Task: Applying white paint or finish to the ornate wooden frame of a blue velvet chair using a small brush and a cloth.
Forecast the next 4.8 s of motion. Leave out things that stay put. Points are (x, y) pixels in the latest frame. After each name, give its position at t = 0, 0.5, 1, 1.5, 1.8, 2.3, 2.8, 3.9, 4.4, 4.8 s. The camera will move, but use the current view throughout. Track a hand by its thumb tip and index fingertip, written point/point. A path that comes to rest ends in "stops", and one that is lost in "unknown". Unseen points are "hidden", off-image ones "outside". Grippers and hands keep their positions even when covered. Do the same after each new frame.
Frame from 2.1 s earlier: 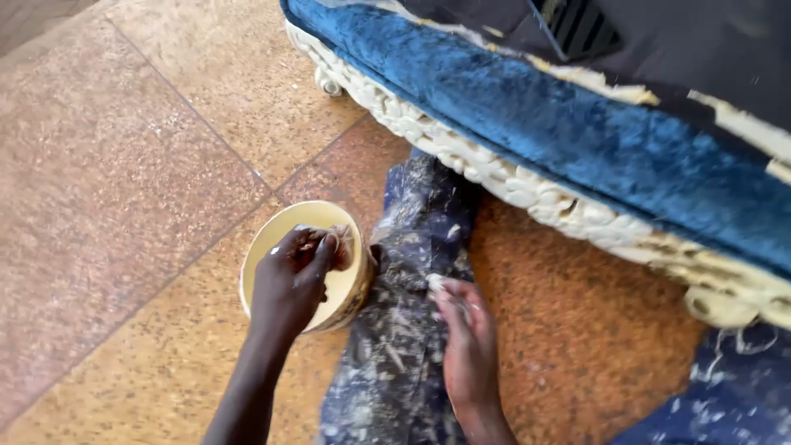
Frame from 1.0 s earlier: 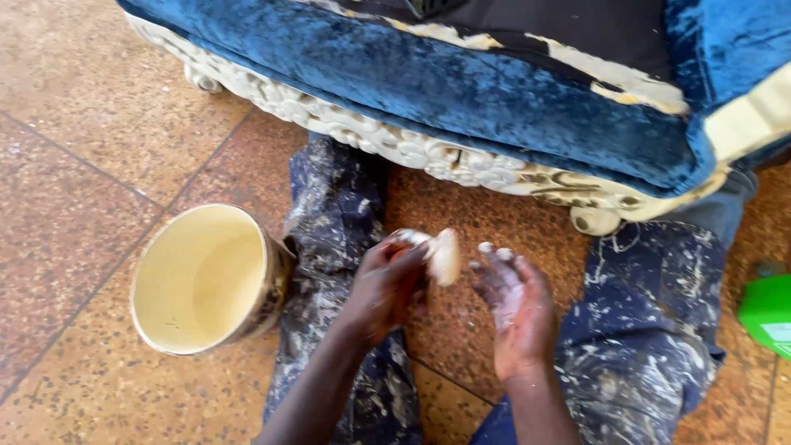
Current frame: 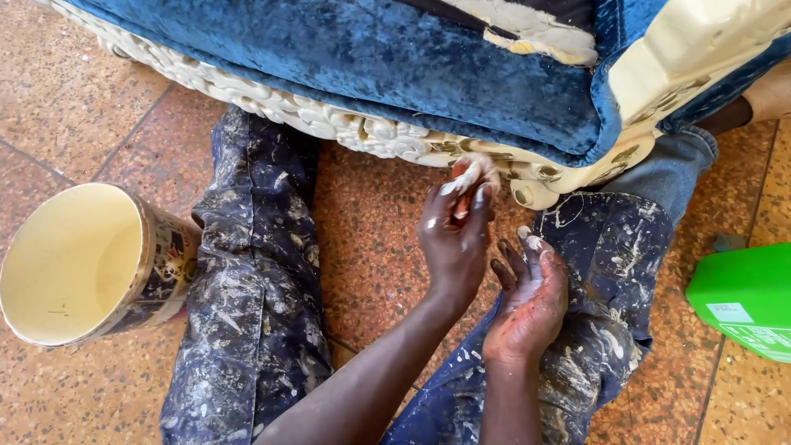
paint-soaked orange cloth: (471, 180) (468, 168) (517, 178) (487, 171) (467, 165) (419, 176) (427, 175) (473, 180) (465, 186) (479, 188)
left hand: (485, 195)/(477, 186) (485, 170)/(477, 154) (533, 191)/(529, 173) (498, 180)/(490, 165) (477, 165)/(473, 160) (420, 182)/(419, 182) (433, 180)/(427, 169) (491, 180)/(481, 173) (477, 192)/(470, 187) (485, 207)/(480, 186)
right hand: (549, 263)/(537, 235) (542, 257)/(538, 244) (542, 264)/(539, 249) (543, 259)/(538, 243) (536, 261)/(534, 248) (539, 265)/(533, 250) (533, 271)/(531, 249) (555, 274)/(542, 252) (597, 276)/(584, 249) (596, 282)/(593, 255)

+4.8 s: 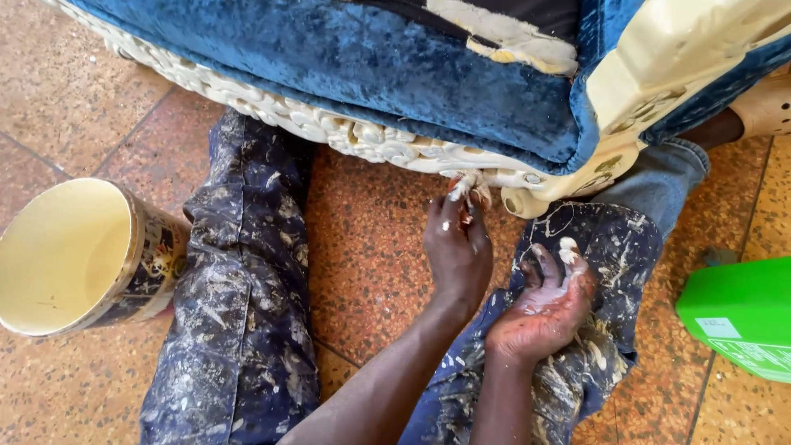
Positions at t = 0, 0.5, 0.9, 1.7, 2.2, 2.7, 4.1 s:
paint-soaked orange cloth: (470, 192) (495, 182) (468, 178) (463, 191) (441, 198) (532, 208) (516, 189)
left hand: (475, 210)/(471, 190) (499, 206)/(503, 179) (474, 209)/(473, 190) (472, 215)/(469, 199) (443, 222)/(440, 207) (515, 193)/(528, 206) (534, 187)/(529, 186)
right hand: (581, 286)/(580, 259) (572, 280)/(565, 250) (546, 269)/(538, 250) (514, 263)/(508, 247) (516, 267)/(514, 236) (586, 308)/(592, 291) (578, 296)/(585, 274)

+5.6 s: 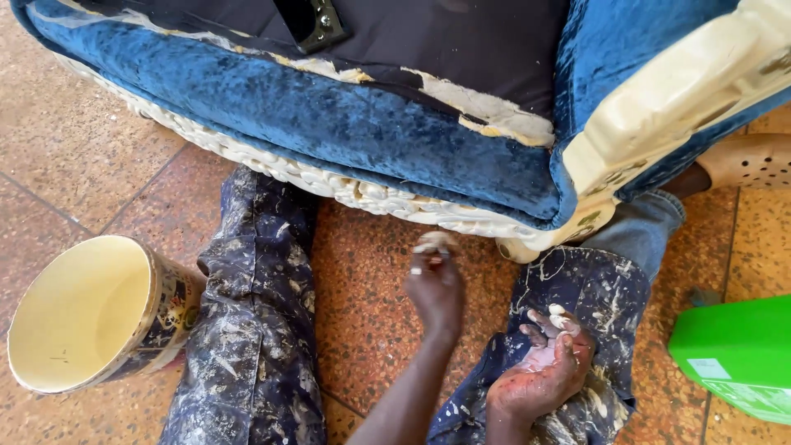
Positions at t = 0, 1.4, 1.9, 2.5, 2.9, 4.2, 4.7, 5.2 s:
paint-soaked orange cloth: (435, 246) (166, 318) (117, 331) (101, 381) (294, 224) (341, 189) (251, 159) (255, 164)
bucket of cream paint: (101, 315) (113, 307) (120, 307) (125, 302) stops
left hand: (445, 250)/(444, 245) (160, 302)/(160, 325) (110, 313)/(121, 321) (100, 358)/(111, 372) (285, 219)/(302, 225) (352, 206)/(339, 181) (245, 162)/(259, 167) (261, 158)/(264, 157)
right hand: (567, 343)/(569, 329) (186, 309)/(207, 279) (196, 306)/(215, 284) (209, 291)/(219, 291) (370, 268)/(371, 256) (414, 242)/(408, 230) (407, 249)/(398, 237) (402, 254)/(392, 244)

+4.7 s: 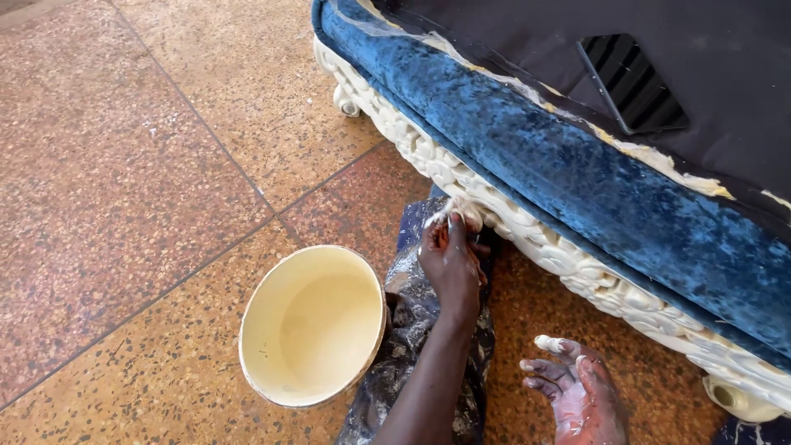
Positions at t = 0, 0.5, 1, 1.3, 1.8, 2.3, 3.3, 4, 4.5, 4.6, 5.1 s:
paint-soaked orange cloth: (459, 216) (468, 226) (467, 233) (431, 212) (475, 216) (502, 249) (607, 358) (675, 383) (680, 366) (669, 394) outside
left hand: (456, 219)/(460, 225) (480, 224)/(479, 222) (473, 230)/(470, 225) (436, 207)/(431, 212) (484, 230)/(478, 210) (499, 269)/(505, 238) (620, 366)/(617, 357) (682, 395)/(683, 375) (677, 394)/(691, 371) (654, 418)/(670, 395) outside
right hand: (586, 368)/(566, 343) (578, 371)/(553, 346) (574, 370)/(555, 347) (576, 374)/(553, 350) (582, 375)/(550, 347) (588, 387)/(551, 359) outside outside outside outside outside

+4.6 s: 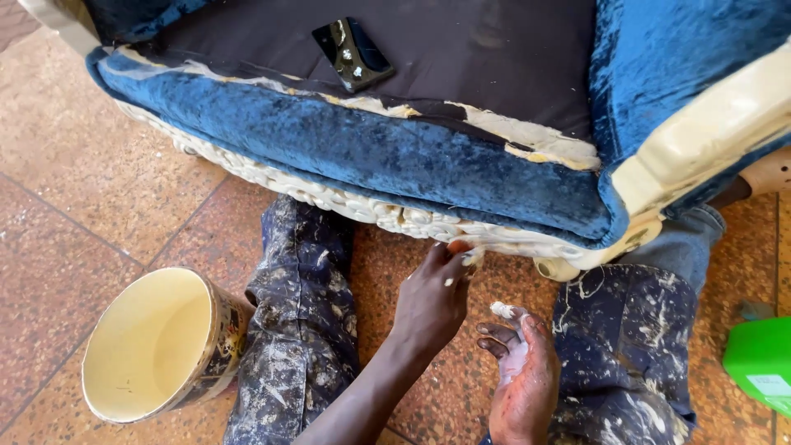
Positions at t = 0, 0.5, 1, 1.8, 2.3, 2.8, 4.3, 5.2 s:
paint-soaked orange cloth: (465, 253) (644, 393) outside outside outside stops
left hand: (462, 277)/(469, 254) (584, 356)/(572, 364) outside outside/(683, 415) outside outside outside outside
right hand: (532, 327)/(511, 308) (560, 410)/(538, 386) outside outside outside outside outside outside

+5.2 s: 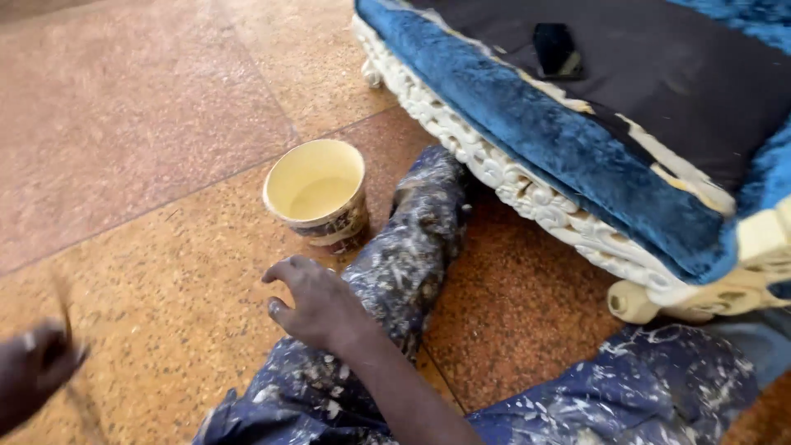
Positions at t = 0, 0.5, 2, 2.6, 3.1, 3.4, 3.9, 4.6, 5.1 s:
thin wooden paintbrush: (72, 358) (257, 137) (478, 225) (531, 231) (515, 223) (520, 233) (519, 238) (544, 259) (552, 254)
bucket of cream paint: (318, 194) (326, 178) (333, 184) stops
left hand: (95, 321)/(80, 331) (300, 157)/(300, 163) (515, 215)/(524, 214) (583, 216)/(590, 223) (577, 211)/(583, 220) (569, 220)/(578, 224) (571, 219)/(579, 227) (583, 224)/(583, 221) (585, 221)/(586, 217)
right hand: (270, 304)/(265, 281) (344, 209)/(359, 186) (549, 277)/(577, 268) (561, 289)/(580, 277) (555, 288)/(573, 278) (556, 286)/(572, 277) (561, 286)/(576, 276) (564, 288)/(570, 279) (560, 286)/(565, 280)

